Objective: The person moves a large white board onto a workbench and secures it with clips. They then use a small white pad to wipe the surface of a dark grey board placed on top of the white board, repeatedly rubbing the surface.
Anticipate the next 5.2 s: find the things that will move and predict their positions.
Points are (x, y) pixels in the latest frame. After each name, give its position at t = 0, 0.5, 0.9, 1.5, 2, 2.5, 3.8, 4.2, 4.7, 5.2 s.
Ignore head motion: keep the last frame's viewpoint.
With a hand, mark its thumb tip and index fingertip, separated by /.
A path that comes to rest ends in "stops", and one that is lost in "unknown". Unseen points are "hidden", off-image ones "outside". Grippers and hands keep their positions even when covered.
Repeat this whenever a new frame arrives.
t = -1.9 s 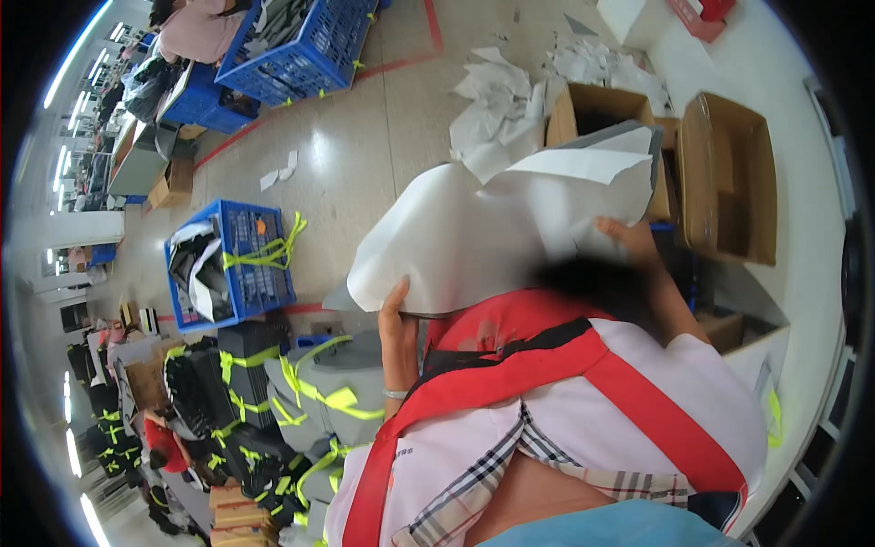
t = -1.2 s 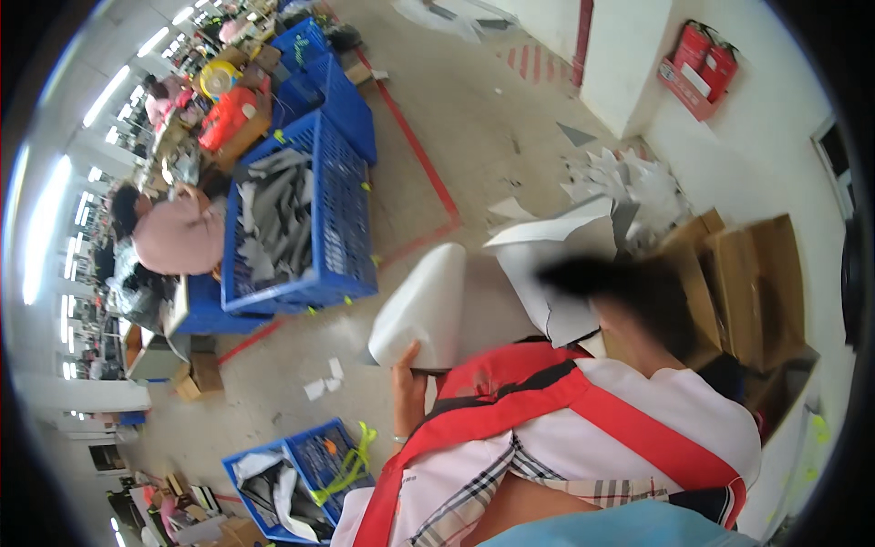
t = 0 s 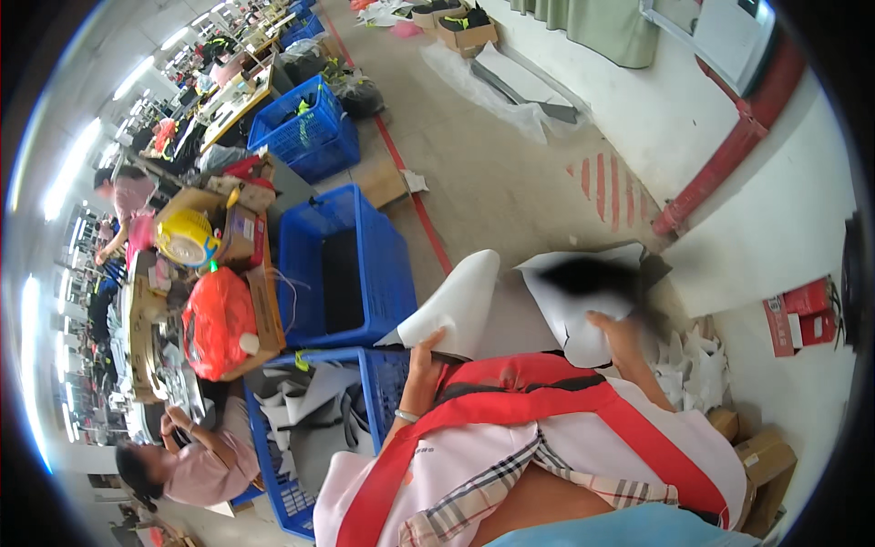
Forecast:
stack of curved white and grey sheets: (511, 306) (474, 169) (460, 99) (467, 55) (490, 39) (514, 39) (516, 88) stops
left hand: (444, 332)/(444, 319) (418, 198)/(418, 196) (406, 119)/(407, 119) (412, 67)/(414, 71) (445, 35)/(446, 37) (481, 25)/(481, 27) (484, 65)/(481, 67) (476, 63)/(473, 65) (474, 62)/(472, 65) (466, 65)/(464, 67)
right hand: (591, 319)/(598, 301) (536, 164)/(543, 162) (511, 92)/(523, 94) (510, 50)/(521, 57) (528, 50)/(538, 57) (546, 56)/(554, 65) (548, 117)/(549, 130) (552, 108)/(555, 120) (553, 107)/(554, 117) (550, 100)/(552, 109)

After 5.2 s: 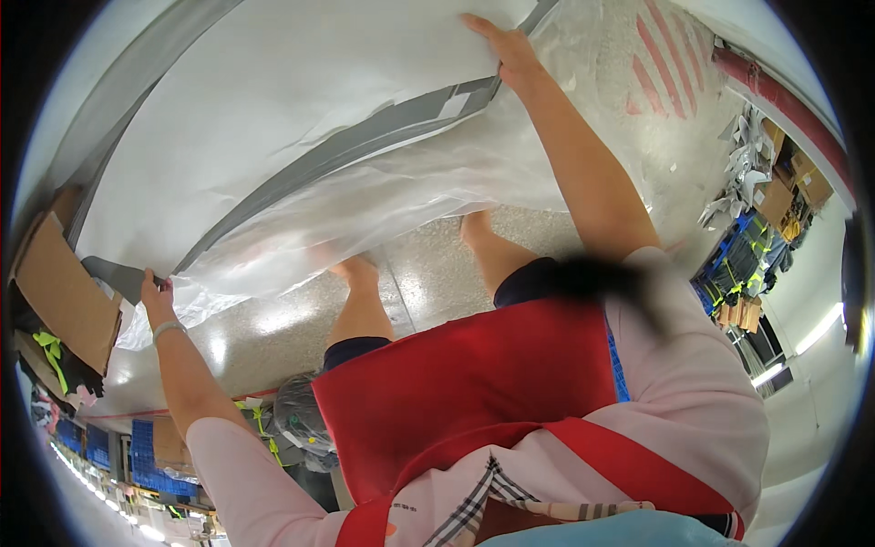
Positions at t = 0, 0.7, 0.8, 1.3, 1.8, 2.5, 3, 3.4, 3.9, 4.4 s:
stack of curved white and grey sheets: (301, 96) (262, 101) (262, 101) (262, 101) (262, 101) hidden hidden hidden hidden hidden
left hand: (145, 265)/(149, 267) (333, 341)/(331, 329) (337, 353)/(335, 340) (255, 423)/(251, 407) (558, 385)/(553, 370) (724, 241)/(717, 241) (734, 274)/(730, 268) (764, 258)/(762, 255) (816, 360)/(815, 357) (791, 388)/(791, 385)
right hand: (467, 19)/(467, 21) (465, 242)/(472, 225) (459, 311)/(458, 296) (532, 427)/(526, 405) (598, 338)/(599, 333) (639, 367)/(635, 363) (623, 347)/(620, 342) (702, 329)/(698, 324) unknown

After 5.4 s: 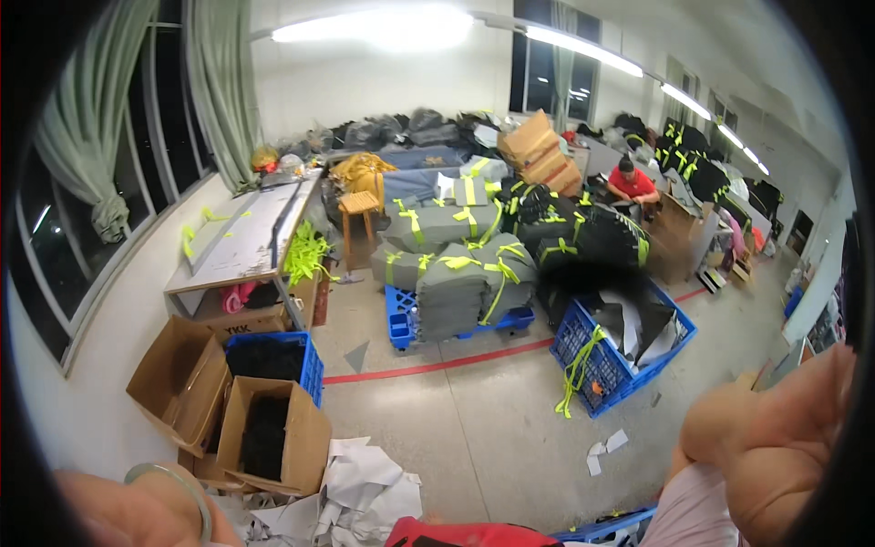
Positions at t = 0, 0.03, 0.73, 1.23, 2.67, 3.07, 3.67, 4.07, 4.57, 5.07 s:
left hand: (192, 519)/(202, 468) (195, 482)/(209, 435) (356, 200)/(353, 204) (361, 418)/(361, 422) (295, 134)/(298, 133) unknown
right hand: (688, 334)/(682, 329) (681, 321)/(675, 316) (548, 216)/(544, 212) (429, 377)/(420, 378) (379, 258)/(380, 260) (358, 254)/(358, 257) (324, 229)/(324, 231) (296, 218)/(296, 220) (273, 222)/(271, 225) (252, 208)/(251, 214)

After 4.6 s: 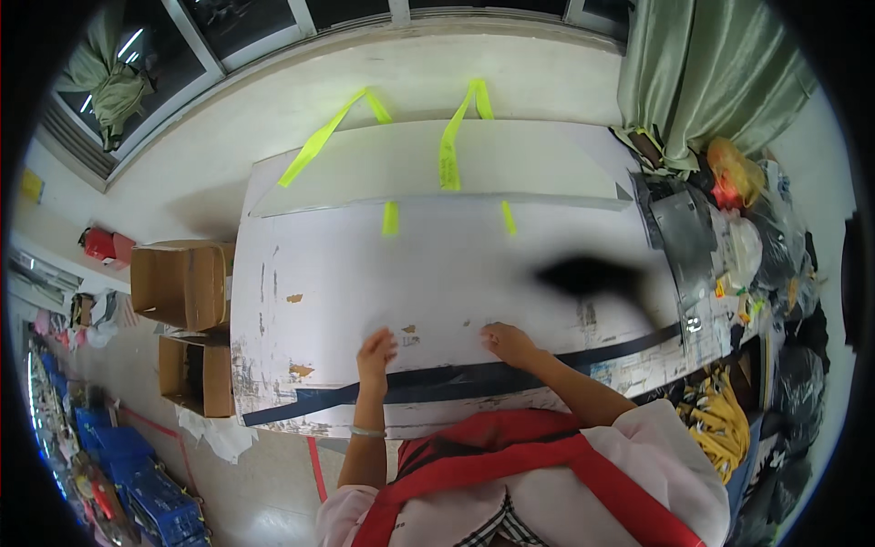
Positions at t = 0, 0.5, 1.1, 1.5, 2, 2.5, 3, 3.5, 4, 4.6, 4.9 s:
stack of white trapezoid panels: (437, 164) (437, 164) (437, 164) (439, 171) (440, 170) (429, 173) (413, 171) (419, 172) (416, 170) (442, 243) (478, 301)
neon yellow strap with handwriting: (450, 137) (450, 137) (450, 137) (450, 137) (450, 137) (450, 137) (450, 137) (450, 137) (450, 137) (461, 169) (480, 211)
plain neon yellow strap: (328, 129) (328, 129) (328, 129) (328, 129) (328, 129) (328, 129) (328, 129) (328, 129) (328, 129) (359, 154) (382, 179)
left hand: (383, 336)/(383, 327) (464, 347)/(464, 342) (485, 319)/(487, 317) (486, 258)/(490, 259) (496, 219)/(502, 223) (461, 220)/(463, 222) (325, 201)/(330, 210) (329, 191)/(329, 198) (331, 190)/(333, 193) (332, 279)/(336, 278) (332, 344)/(340, 339)
right hand: (485, 344)/(483, 333) (569, 225)/(565, 223) (568, 195)/(559, 203) (556, 192)/(557, 197) (573, 197)/(561, 203) (560, 193)/(554, 202) (560, 190)/(556, 198) (563, 193)/(557, 200) (562, 192)/(557, 201) (587, 252)/(582, 255) (604, 311)/(600, 307)

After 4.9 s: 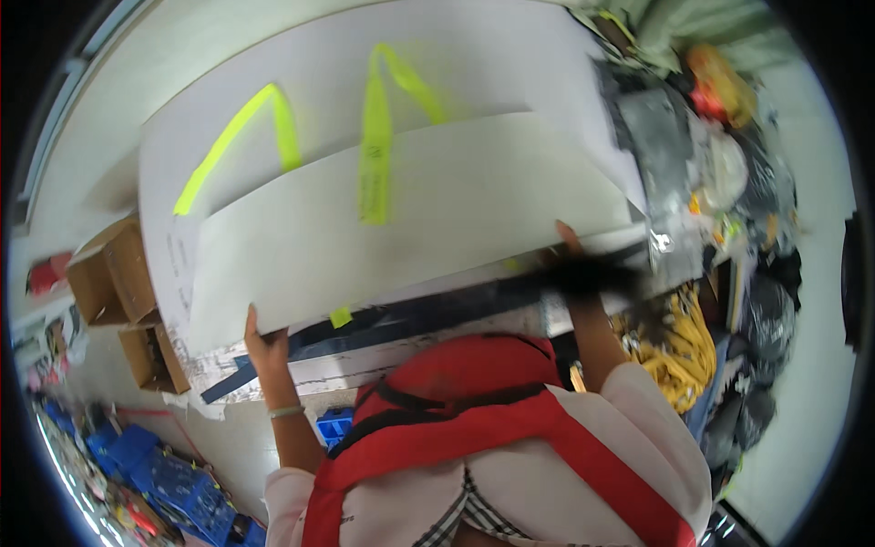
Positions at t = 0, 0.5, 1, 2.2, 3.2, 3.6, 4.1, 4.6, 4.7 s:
stack of white trapezoid panels: (403, 219) (466, 279) (486, 281) (461, 290) (443, 294) (437, 301) (436, 304) (437, 302) (448, 302)
neon yellow strap with handwriting: (376, 123) (452, 183) (496, 192) (525, 227) (313, 289) (313, 289) (313, 289) (340, 295) (343, 318)
plain neon yellow strap: (253, 107) (306, 127) (332, 139) (314, 159) (303, 148) (315, 104) (338, 96) stops
left hand: (249, 306)/(258, 295) (291, 364)/(298, 351) (341, 375)/(344, 362) (381, 372)/(386, 358) (386, 370)/(391, 355) (388, 370)/(393, 354) (388, 370)/(393, 356) (417, 388)/(418, 378) (416, 382)/(418, 369)
right hand: (559, 230)/(554, 222) (589, 296)/(582, 288) (610, 298)/(605, 287) (574, 93)/(575, 110) (365, 224)/(367, 218) (334, 76)/(340, 70) (398, 226)/(389, 208) (404, 289)/(405, 280) (410, 321)/(410, 312)

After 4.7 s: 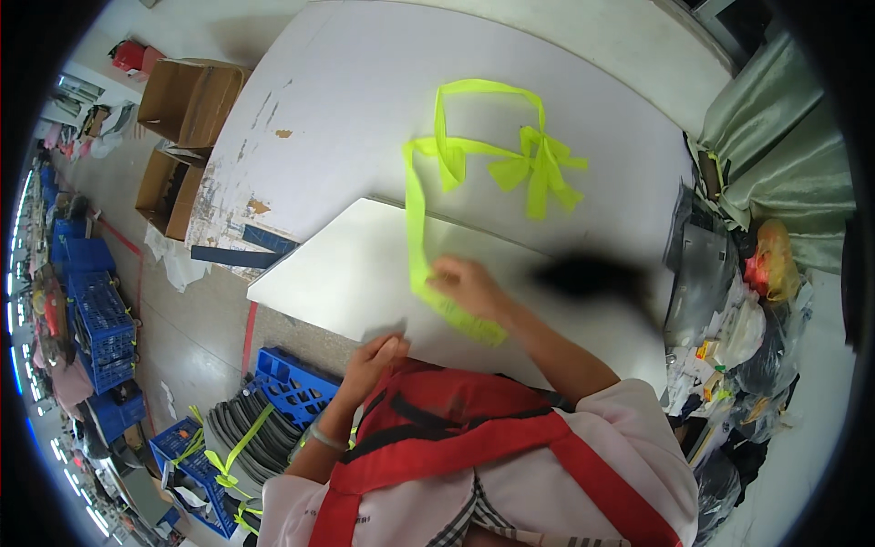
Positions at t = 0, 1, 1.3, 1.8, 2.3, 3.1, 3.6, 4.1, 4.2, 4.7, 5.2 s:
neon yellow strap with handwriting: (414, 205) (415, 172) (388, 109) (407, 147) (445, 156) (466, 167) stops
plain neon yellow strap: (492, 86) (527, 91) (563, 52) (504, 84) stops
left hand: (396, 344)/(403, 337) (339, 229)/(338, 212) (333, 164)/(353, 157) (385, 224)/(407, 230) (438, 260)/(445, 264) (441, 247)/(449, 247) (447, 264)/(454, 265) (459, 271)/(464, 271) (457, 267)/(461, 267) (455, 264)/(459, 265) (441, 250)/(458, 263)
right hand: (431, 283)/(435, 276) (571, 121)/(578, 123) (571, 125)/(579, 105) (412, 230)/(413, 220) (429, 241)/(426, 223) (486, 265)/(478, 272) (472, 281)/(470, 280) (471, 290)/(472, 291) (472, 296)/(473, 297) (480, 295)/(479, 298) (481, 290)/(479, 296)

